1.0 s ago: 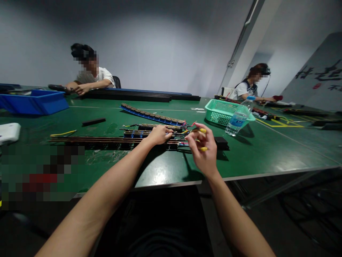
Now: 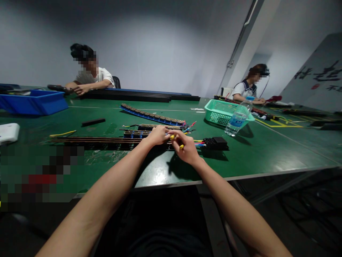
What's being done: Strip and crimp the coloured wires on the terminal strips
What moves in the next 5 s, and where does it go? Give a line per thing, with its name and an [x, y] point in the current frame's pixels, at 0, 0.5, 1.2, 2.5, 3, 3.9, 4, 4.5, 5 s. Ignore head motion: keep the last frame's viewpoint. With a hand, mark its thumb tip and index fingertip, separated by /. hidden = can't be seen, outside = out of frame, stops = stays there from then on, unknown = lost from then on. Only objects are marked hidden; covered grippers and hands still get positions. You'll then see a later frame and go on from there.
yellow-handled pliers: [176, 140] [207, 125] [181, 135] [190, 121] [197, 120] [202, 157] [200, 157] [194, 159] [185, 152]
right hand: [171, 141]/[168, 135] [211, 118]/[209, 116] [174, 134]/[173, 130] [184, 117]/[183, 116] [199, 111]/[198, 112] [207, 164]/[207, 147] [204, 163]/[205, 147] [187, 167]/[192, 157] [181, 161]/[174, 151]

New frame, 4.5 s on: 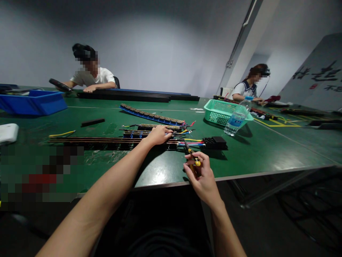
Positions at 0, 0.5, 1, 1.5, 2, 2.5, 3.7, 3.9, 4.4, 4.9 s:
yellow-handled pliers: [193, 158] [184, 151] [186, 157] [195, 157] [186, 159] [187, 129] [190, 132] [171, 147] [203, 126] hidden
right hand: [186, 167]/[192, 156] [181, 160]/[173, 150] [175, 162]/[179, 154] [202, 145]/[195, 148] [175, 161]/[181, 151] [176, 139]/[188, 114] [184, 130]/[182, 125] [165, 150]/[163, 147] [205, 122]/[204, 116] unknown

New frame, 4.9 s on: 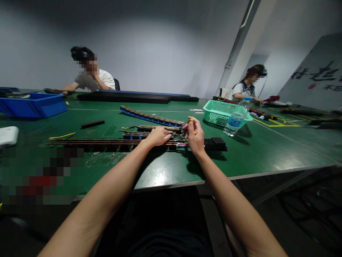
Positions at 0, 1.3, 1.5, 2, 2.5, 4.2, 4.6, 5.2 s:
yellow-handled pliers: hidden [206, 124] [202, 120] [190, 121] [191, 122] [187, 157] [190, 157] [195, 156]

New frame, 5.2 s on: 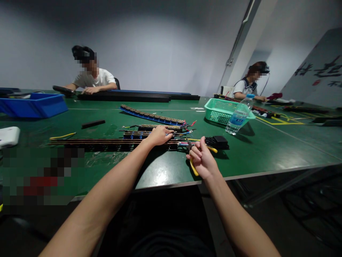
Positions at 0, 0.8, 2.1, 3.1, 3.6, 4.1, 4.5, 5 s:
yellow-handled pliers: [197, 156] [194, 122] [199, 123] [172, 140] [201, 122] [200, 116] [181, 127] [203, 123]
right hand: [201, 132]/[198, 147] [200, 130]/[194, 109] [199, 119]/[194, 115] [170, 142]/[165, 138] [202, 114]/[201, 109] [205, 107]/[201, 108] [178, 125]/[178, 124] [203, 120]/[203, 112]

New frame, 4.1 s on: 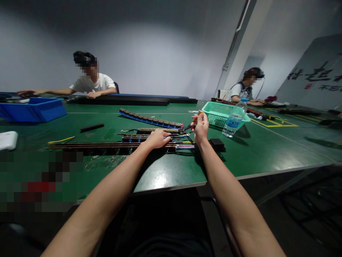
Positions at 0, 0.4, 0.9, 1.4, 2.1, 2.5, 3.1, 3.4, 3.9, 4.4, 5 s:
yellow-handled pliers: [196, 120] [179, 130] [199, 127] [200, 156] [178, 158] [182, 166] [190, 166] [191, 154] [199, 133] [191, 135] [196, 134]
right hand: [201, 111]/[197, 112] [175, 128]/[175, 127] [199, 124]/[198, 116] [201, 158]/[201, 142] [180, 172]/[165, 159] [172, 173]/[175, 162] [178, 166]/[181, 161] [182, 163]/[186, 142] [203, 127]/[197, 123] [190, 134]/[186, 129] [199, 131]/[193, 127]

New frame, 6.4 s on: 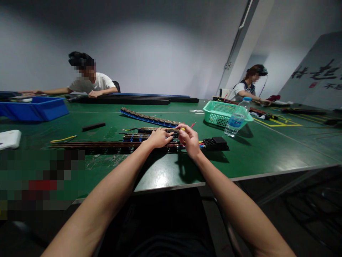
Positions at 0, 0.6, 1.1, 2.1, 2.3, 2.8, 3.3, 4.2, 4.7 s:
yellow-handled pliers: [182, 133] [171, 139] [201, 122] [176, 134] [193, 125] [209, 153] [191, 163] [194, 158] [192, 167]
right hand: [179, 130]/[177, 129] [167, 141]/[167, 138] [209, 115]/[201, 109] [177, 134]/[177, 131] [189, 119]/[189, 118] [209, 153]/[212, 135] [182, 164]/[182, 150] [197, 143]/[198, 153] [189, 157]/[187, 148]

